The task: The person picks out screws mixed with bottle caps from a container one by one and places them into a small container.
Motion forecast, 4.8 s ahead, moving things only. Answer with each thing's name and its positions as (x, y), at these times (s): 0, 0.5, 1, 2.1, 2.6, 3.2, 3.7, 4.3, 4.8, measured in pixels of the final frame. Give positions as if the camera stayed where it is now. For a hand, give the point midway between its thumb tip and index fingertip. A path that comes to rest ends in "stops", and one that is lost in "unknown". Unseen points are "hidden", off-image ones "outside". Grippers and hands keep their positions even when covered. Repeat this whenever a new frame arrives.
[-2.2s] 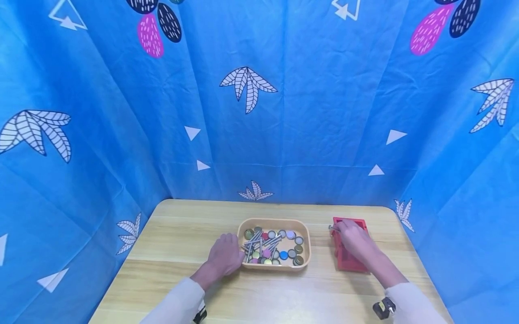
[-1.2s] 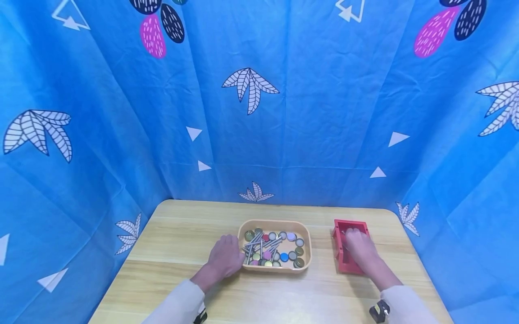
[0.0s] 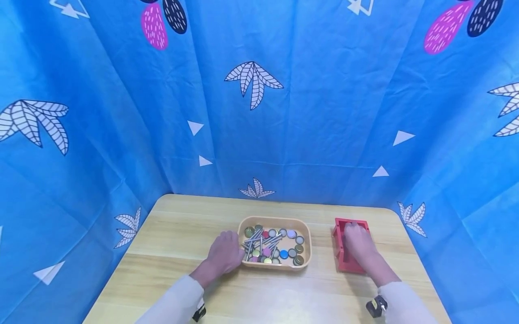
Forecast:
silver screw: hidden hidden hidden hidden hidden hidden (273, 247) (282, 249) (292, 243)
right hand: (345, 234) (332, 231) (304, 226) (274, 247) (269, 252) (270, 256) (277, 257) (288, 252) (297, 242)

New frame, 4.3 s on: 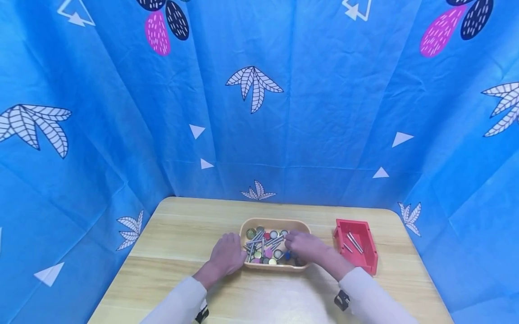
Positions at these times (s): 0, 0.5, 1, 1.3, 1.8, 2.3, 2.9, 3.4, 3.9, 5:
silver screw: (283, 250) (293, 244) (303, 240) (310, 239) (323, 237) (336, 235) (347, 231) (349, 237) (350, 238) hidden
right hand: (289, 253) (298, 243) (307, 243) (315, 242) (330, 240) (338, 239) (351, 239) (351, 246) (346, 248) (340, 224)

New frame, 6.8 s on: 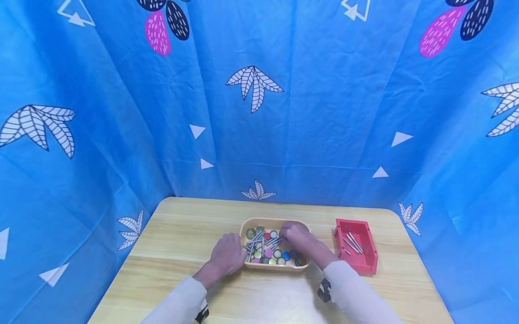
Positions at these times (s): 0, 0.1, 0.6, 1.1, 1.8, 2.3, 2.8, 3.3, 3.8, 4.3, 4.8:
silver screw: (273, 242) (273, 242) (274, 243) (275, 241) (285, 237) (305, 234) (323, 230) (338, 231) (345, 232) (349, 233) (347, 236)
right hand: (279, 240) (278, 241) (279, 243) (280, 245) (286, 238) (304, 235) (323, 233) (336, 235) (345, 235) (349, 237) (349, 240)

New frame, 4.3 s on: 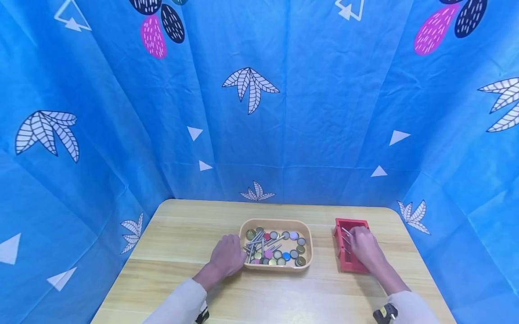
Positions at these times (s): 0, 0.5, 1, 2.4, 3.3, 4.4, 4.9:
silver screw: (348, 232) (347, 235) (346, 239) hidden hidden (352, 243) (352, 243)
right hand: (349, 236) (348, 239) (347, 243) (342, 225) (304, 224) (277, 243) (272, 249)

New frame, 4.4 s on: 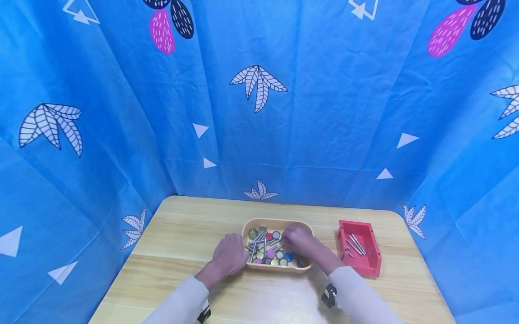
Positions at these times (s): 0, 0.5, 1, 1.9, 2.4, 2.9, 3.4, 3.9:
silver screw: (273, 242) (273, 242) (273, 243) (274, 243) (280, 242) (289, 238) (302, 235) (317, 233)
right hand: (280, 244) (275, 249) (275, 251) (280, 253) (287, 246) (293, 240) (305, 236) (319, 236)

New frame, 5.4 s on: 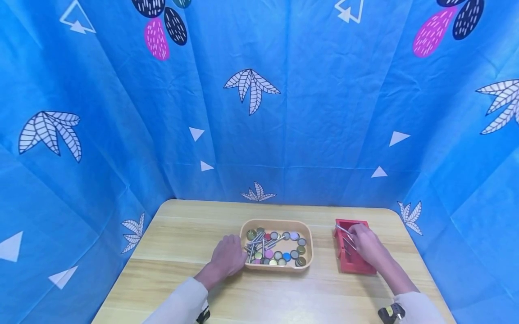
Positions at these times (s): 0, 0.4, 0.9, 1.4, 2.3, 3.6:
silver screw: (345, 230) (348, 230) (347, 231) (347, 237) hidden (348, 243)
right hand: (349, 236) (353, 237) (353, 240) (347, 243) (348, 233) (295, 226)

